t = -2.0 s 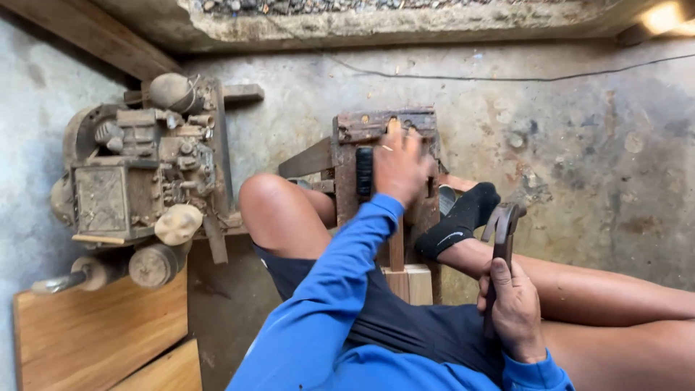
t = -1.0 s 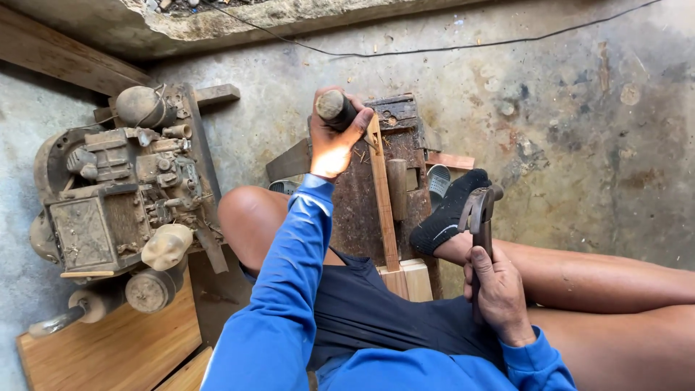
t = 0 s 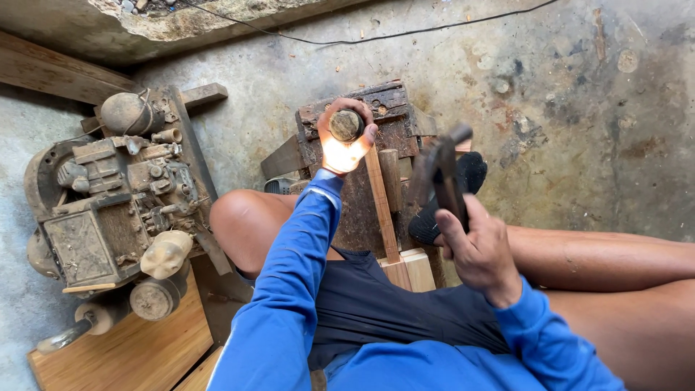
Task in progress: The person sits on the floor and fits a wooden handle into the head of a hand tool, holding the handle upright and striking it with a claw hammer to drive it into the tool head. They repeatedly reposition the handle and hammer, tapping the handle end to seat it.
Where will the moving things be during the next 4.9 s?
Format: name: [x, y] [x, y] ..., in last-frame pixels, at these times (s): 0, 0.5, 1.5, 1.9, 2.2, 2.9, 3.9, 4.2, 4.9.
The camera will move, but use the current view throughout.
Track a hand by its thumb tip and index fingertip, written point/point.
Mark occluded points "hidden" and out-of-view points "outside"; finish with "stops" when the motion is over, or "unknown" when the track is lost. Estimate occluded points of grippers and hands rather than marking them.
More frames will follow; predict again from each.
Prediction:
claw hammer: [446, 182] [362, 114] [420, 122] [448, 153] [441, 155] [386, 124] [425, 127] [417, 132] [482, 146]
black-handled chisel: [346, 126] [357, 118] [376, 103] [325, 106] [345, 113] hidden [333, 115] [347, 113] [322, 69]
left hand: [374, 125]/[363, 113] [376, 126]/[373, 115] [398, 117]/[391, 86] [351, 103]/[341, 91] [376, 117]/[371, 106] [392, 122]/[385, 106] [363, 119]/[354, 109] [377, 111]/[368, 107] [361, 70]/[321, 40]
right hand: [440, 212]/[444, 215] [376, 155]/[408, 132] [405, 160]/[432, 150] [438, 183]/[451, 193] [435, 185]/[445, 195] [399, 152]/[428, 148] [415, 172]/[431, 164] [408, 178]/[426, 163] [471, 184]/[466, 189]

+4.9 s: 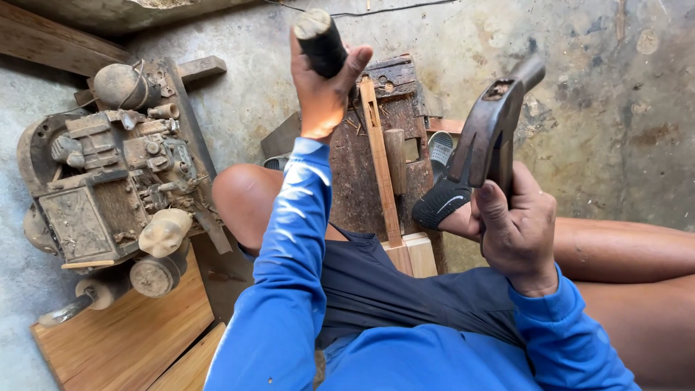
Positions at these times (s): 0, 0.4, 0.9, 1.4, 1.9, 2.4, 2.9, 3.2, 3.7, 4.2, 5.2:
claw hammer: [496, 141] [490, 145] [483, 145] [473, 145] [464, 140] [400, 90] [426, 104] [428, 106] [425, 107] [433, 95] [397, 110]
black-handled chisel: [328, 56] [364, 61] [371, 65] [373, 63] [381, 66] [367, 54] [354, 43] [372, 79] [379, 69] hidden hidden
left hand: [368, 57]/[326, 24] [396, 59]/[367, 34] [398, 65]/[384, 43] [398, 65]/[384, 43] [404, 71]/[394, 48] [396, 80]/[381, 49] [387, 53]/[370, 35] [405, 92]/[396, 68] [406, 86]/[400, 59] [411, 91]/[408, 58] [390, 102]/[379, 69]
right hand: [483, 182]/[477, 186] [479, 189]/[474, 194] [475, 188]/[469, 192] [465, 188]/[461, 188] [454, 186]/[453, 188] [397, 131]/[425, 128] [416, 142]/[437, 140] [423, 147]/[441, 149] [416, 143]/[437, 137] [421, 134]/[438, 128] [397, 147]/[427, 143]

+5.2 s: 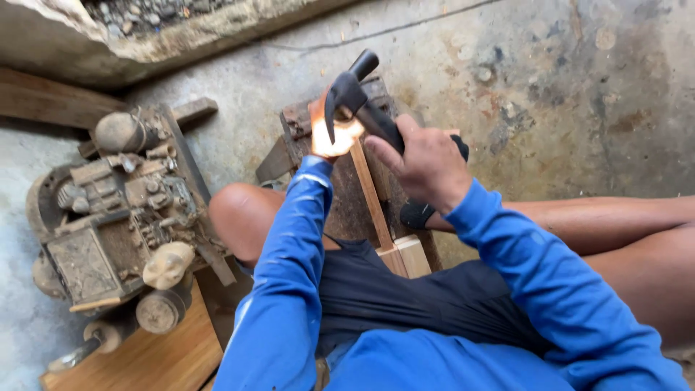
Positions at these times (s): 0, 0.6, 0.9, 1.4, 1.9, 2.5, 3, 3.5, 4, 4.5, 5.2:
claw hammer: [365, 112] [357, 114] [365, 118] [406, 118] [402, 115] [344, 115] [356, 113] [360, 91] [355, 126] [447, 165] [464, 160]
black-handled chisel: hidden [330, 127] [321, 120] [298, 100] [308, 96] hidden hidden [302, 120] [303, 160] [304, 178] [309, 197]
wooden-handled chisel: [379, 169] [379, 169] [379, 169] [379, 169] [379, 169] [379, 169] [379, 169] [379, 169] [379, 169] [379, 169] [345, 134]
left hand: [364, 110]/[350, 81] [361, 113]/[349, 91] [365, 112]/[351, 93] [355, 95]/[341, 82] [369, 88]/[358, 74] [364, 88]/[339, 69] [359, 105]/[344, 75] [369, 105]/[359, 93] [371, 123]/[361, 103] [311, 132]/[287, 140] [392, 154]/[388, 115]
right hand: [369, 144]/[398, 139] [364, 148]/[394, 138] [372, 151]/[401, 143] [402, 152]/[413, 154] [396, 147]/[408, 150] [352, 151]/[384, 136] [362, 146]/[391, 135] [359, 130]/[387, 130] [368, 156]/[394, 149] [443, 192]/[449, 197] [462, 187]/[455, 192]

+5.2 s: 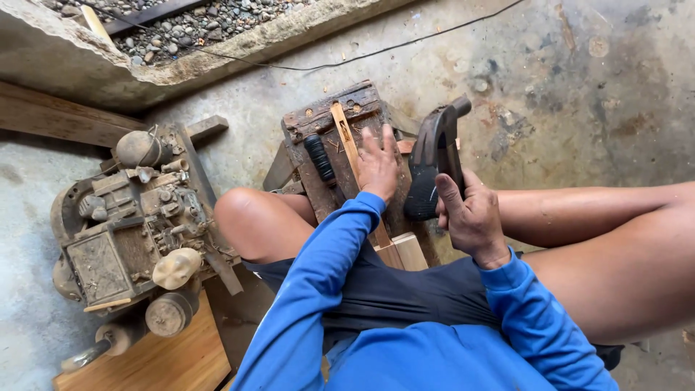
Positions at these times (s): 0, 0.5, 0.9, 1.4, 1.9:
claw hammer: [443, 154] [436, 164] [410, 167] [402, 169] [360, 119]
wooden-handled chisel: [331, 141] [303, 109] [298, 94] [307, 94] [333, 117]
left hand: [387, 161]/[382, 125] [325, 100]/[310, 88] [324, 85]/[306, 73] [343, 92]/[326, 80] [359, 120]/[351, 106]
right hand: [440, 178]/[438, 186] [431, 187]/[424, 198] [407, 191]/[407, 201] [398, 191]/[402, 203] [366, 154]/[387, 143]

